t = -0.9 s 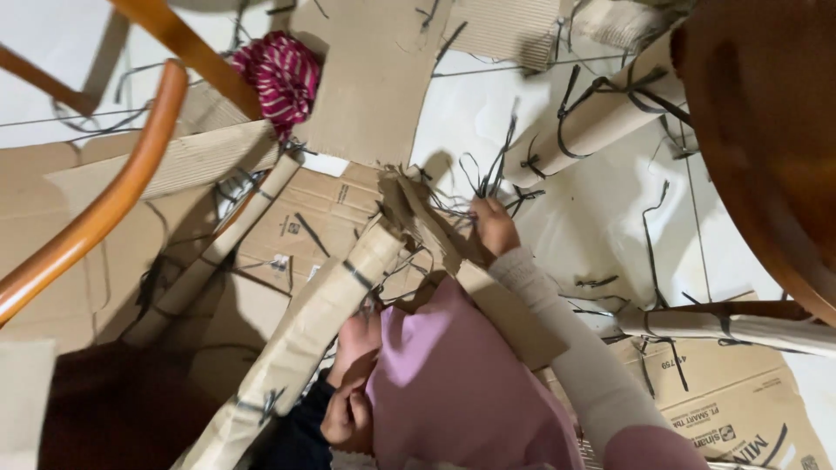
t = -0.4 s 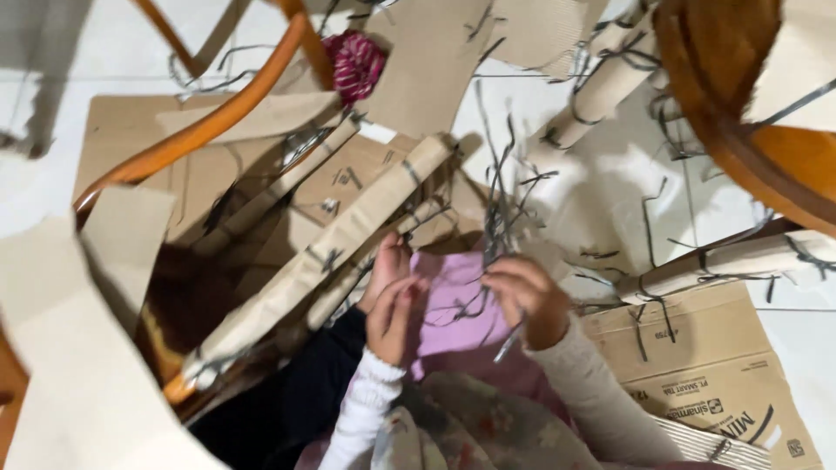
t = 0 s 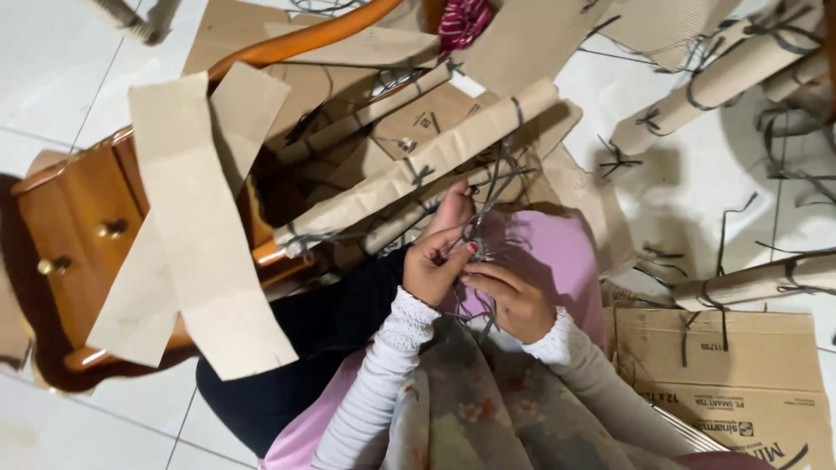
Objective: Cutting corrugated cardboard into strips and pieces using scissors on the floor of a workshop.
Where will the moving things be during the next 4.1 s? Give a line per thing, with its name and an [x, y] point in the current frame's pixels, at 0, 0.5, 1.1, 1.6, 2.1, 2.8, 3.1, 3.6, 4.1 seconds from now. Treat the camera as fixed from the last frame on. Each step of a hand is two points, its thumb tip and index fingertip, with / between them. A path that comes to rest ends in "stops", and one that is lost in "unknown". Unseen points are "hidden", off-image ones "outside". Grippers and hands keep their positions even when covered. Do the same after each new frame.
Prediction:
bunch of black ties: [481, 242] [464, 264] [454, 270] [472, 281] [404, 304] [404, 304] [404, 304] hidden hidden
single black tie: hidden hidden [469, 173] [532, 146] [386, 164] [447, 132] [446, 130] stops
pair of cardboard strips: [199, 222] [199, 222] [199, 222] [199, 222] [199, 222] [244, 196] [320, 127] [432, 281] [422, 342]
left hand: [476, 235]/[467, 210] [460, 272]/[454, 255] [444, 275]/[441, 261] [434, 296]/[439, 282] [358, 310]/[352, 277] [244, 237]/[176, 231] [312, 238]/[279, 260] [423, 400]/[443, 346] [366, 322]/[373, 290]
right hand: [490, 280]/[466, 279] [475, 235]/[474, 237] [479, 224]/[470, 221] [519, 208]/[530, 197] [398, 194]/[400, 175] [357, 217]/[366, 177] [390, 209]/[396, 169] [489, 274]/[488, 246] [348, 220]/[360, 184]

